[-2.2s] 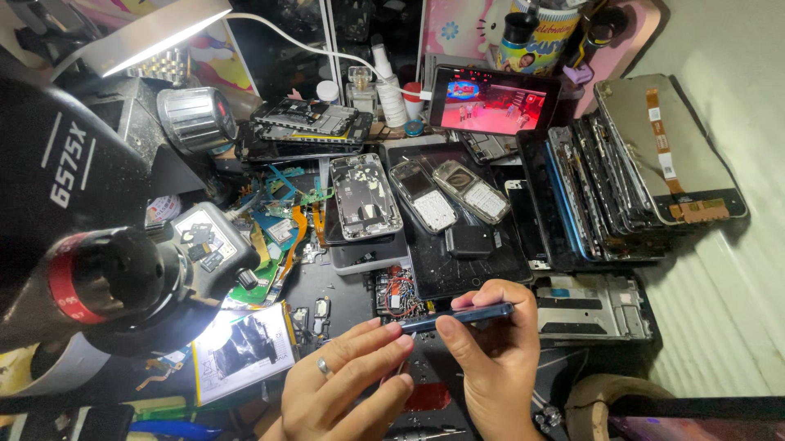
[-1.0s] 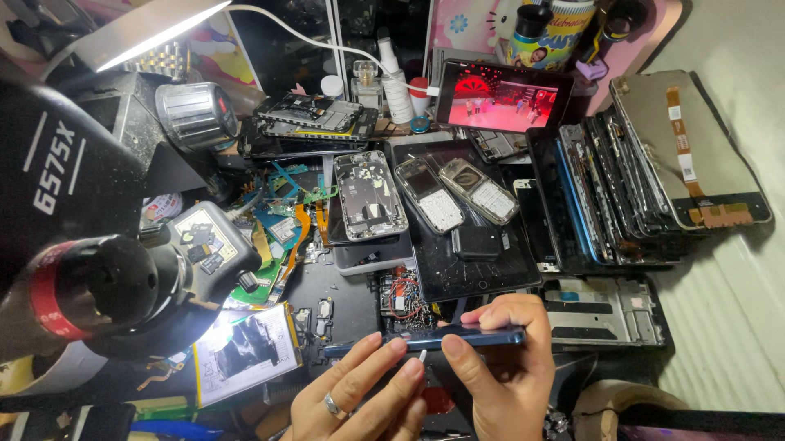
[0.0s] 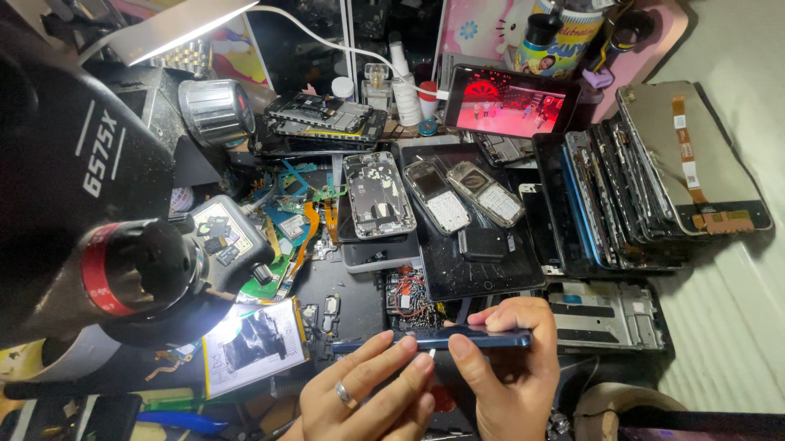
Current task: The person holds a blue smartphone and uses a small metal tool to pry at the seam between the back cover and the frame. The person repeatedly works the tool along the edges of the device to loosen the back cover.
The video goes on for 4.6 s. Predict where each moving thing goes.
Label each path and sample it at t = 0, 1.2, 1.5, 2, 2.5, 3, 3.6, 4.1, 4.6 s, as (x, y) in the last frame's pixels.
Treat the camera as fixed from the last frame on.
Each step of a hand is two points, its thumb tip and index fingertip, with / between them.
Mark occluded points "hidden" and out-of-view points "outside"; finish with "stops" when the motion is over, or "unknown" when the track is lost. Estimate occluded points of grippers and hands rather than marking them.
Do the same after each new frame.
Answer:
blue smartphone: (435, 341) (439, 316) (439, 318) (437, 320) (439, 318) (442, 319) (441, 319) (441, 323) (445, 317)
thin metal pry tool: (429, 356) (304, 388) (309, 389) (298, 381) (298, 382) (346, 401) (328, 388) stops
left hand: (423, 380)/(420, 389) (393, 351)/(378, 343) (394, 352)/(379, 344) (391, 355)/(374, 348) (392, 352)/(372, 348) (399, 355)/(382, 355) (407, 344)/(380, 346) (409, 354)/(393, 358) (411, 342)/(388, 343)
right hand: (453, 338)/(493, 325) (470, 313)/(497, 303) (468, 316)/(496, 308) (462, 324)/(492, 309) (464, 322)/(492, 305) (463, 325)/(494, 310) (460, 325)/(491, 315) (462, 328)/(492, 322) (471, 313)/(494, 308)

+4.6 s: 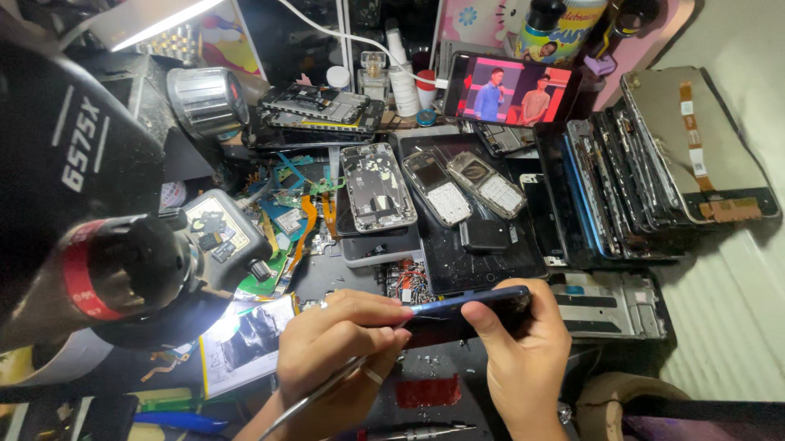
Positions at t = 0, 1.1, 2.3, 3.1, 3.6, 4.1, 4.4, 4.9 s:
blue smartphone: (444, 312) (432, 318) (441, 322) (441, 327) (445, 338) (445, 332) stops
thin metal pry tool: (325, 387) (287, 391) (301, 387) (310, 400) (329, 408) (319, 405) (306, 388) (362, 404)
left hand: (410, 339)/(386, 341) (367, 343)/(340, 351) (390, 352)/(362, 350) (399, 355)/(369, 362) (407, 364)/(374, 371) (412, 354)/(381, 364) (413, 359)/(382, 357) (409, 370)/(394, 369)
right hand: (470, 307)/(493, 301) (469, 307)/(492, 303) (467, 321)/(492, 309) (464, 328)/(490, 313) (459, 344)/(484, 325) (459, 334)/(482, 321) stops

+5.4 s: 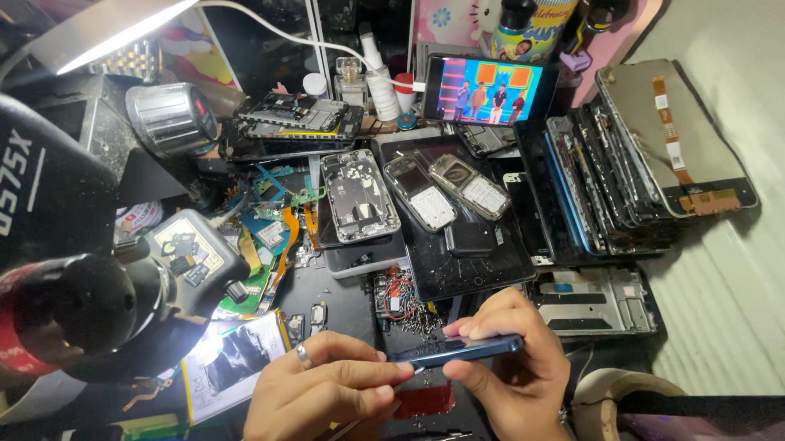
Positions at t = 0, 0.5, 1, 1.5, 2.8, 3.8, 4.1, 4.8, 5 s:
blue smartphone: (439, 354) (435, 351) (437, 356) (434, 340) (433, 353) (429, 320) (428, 316) (432, 321) (433, 323)
thin metal pry tool: (350, 426) (346, 434) (348, 432) hidden hidden (353, 401) (364, 389) (379, 397) (379, 399)
left hand: (400, 395)/(380, 394) (396, 387)/(372, 395) (397, 381)/(372, 399) (407, 380)/(391, 389) (417, 392)/(394, 401) (394, 335)/(375, 345) (401, 333)/(377, 351) (409, 333)/(391, 354) (407, 325)/(400, 352)
right hand: (444, 367)/(470, 334) (451, 359)/(474, 330) (449, 363)/(472, 334) (453, 343)/(476, 328) (443, 359)/(471, 337) (432, 297)/(444, 264) (434, 291)/(436, 270) (447, 291)/(447, 286) (449, 292)/(446, 287)

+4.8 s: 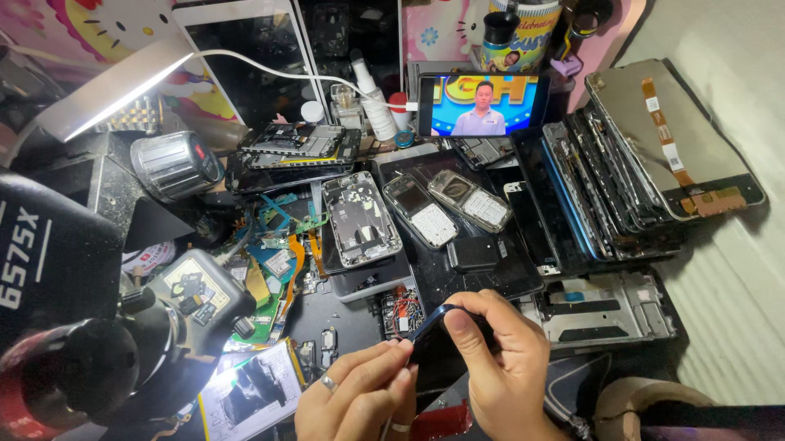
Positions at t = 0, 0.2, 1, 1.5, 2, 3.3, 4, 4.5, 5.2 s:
blue smartphone: (435, 345) (437, 347) (433, 354) (437, 364) (438, 367) (416, 368) (419, 398) (429, 384) (442, 369)
thin metal pry tool: (385, 429) (385, 431) outside outside hidden hidden outside outside outside
left hand: (413, 359)/(395, 383) (410, 352)/(404, 381) (393, 371)/(398, 383) (422, 385)/(410, 392) (424, 380)/(411, 396) outside outside/(360, 439) outside/(408, 421) (416, 399)/(390, 419)
right hand: (450, 313)/(449, 306) (452, 314)/(449, 308) (446, 319)/(449, 316) (451, 325)/(453, 324) (448, 328)/(451, 330) (463, 314)/(456, 314) (464, 352)/(458, 344) (469, 333)/(458, 326) (467, 332)/(458, 326)

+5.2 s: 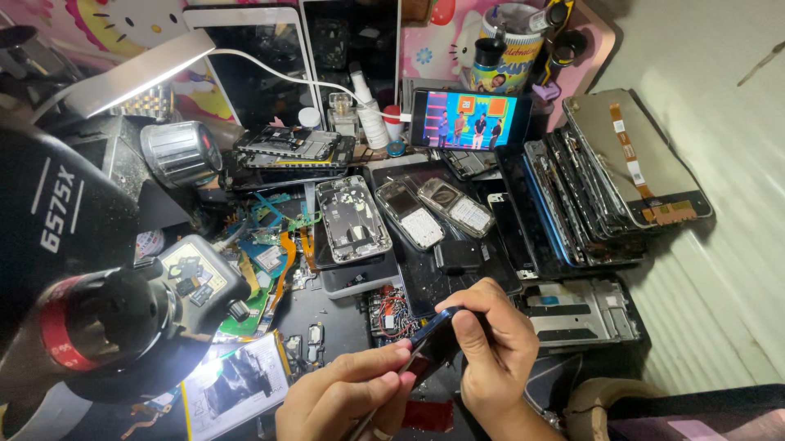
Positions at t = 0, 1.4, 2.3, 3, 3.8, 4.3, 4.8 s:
blue smartphone: (432, 343) (428, 354) (445, 355) (416, 373) outside outside outside
left hand: (407, 370)/(382, 387) (394, 370)/(392, 370) (408, 383)/(405, 370) (376, 413)/(368, 378) outside/(435, 433) outside/(431, 437) outside/(432, 439)
right hand: (456, 309)/(447, 307) (440, 332)/(437, 327) (431, 332)/(441, 332) (434, 381)/(440, 350) outside outside outside

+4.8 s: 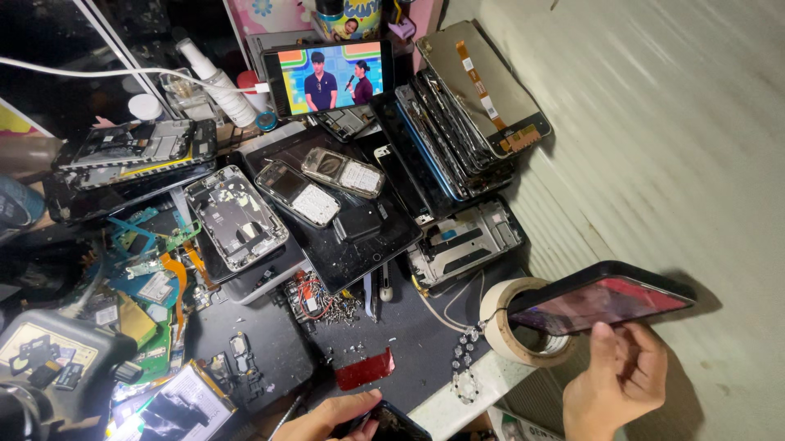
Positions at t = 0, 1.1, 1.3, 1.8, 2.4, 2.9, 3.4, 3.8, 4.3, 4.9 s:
blue smartphone: (395, 425) (394, 425) (393, 424) (391, 421) (393, 423) (364, 401) (323, 386) (324, 356) (335, 350) (308, 342)
left hand: (359, 440)/(377, 404) (365, 434)/(376, 399) (366, 440)/(378, 403) (360, 429)/(372, 399) (358, 430)/(370, 398) (324, 396)/(318, 404) (299, 391)/(277, 407) (295, 364)/(279, 370) (315, 364)/(290, 380) (278, 381)/(247, 405)
right hand: (603, 327)/(620, 325) (674, 321)/(652, 328) (672, 318)/(652, 327) (586, 318)/(657, 298) (589, 318)/(662, 293) (443, 400)/(454, 368) (324, 366)/(315, 345) (325, 326)/(317, 305) (330, 337)/(327, 308) (280, 343)/(289, 310)

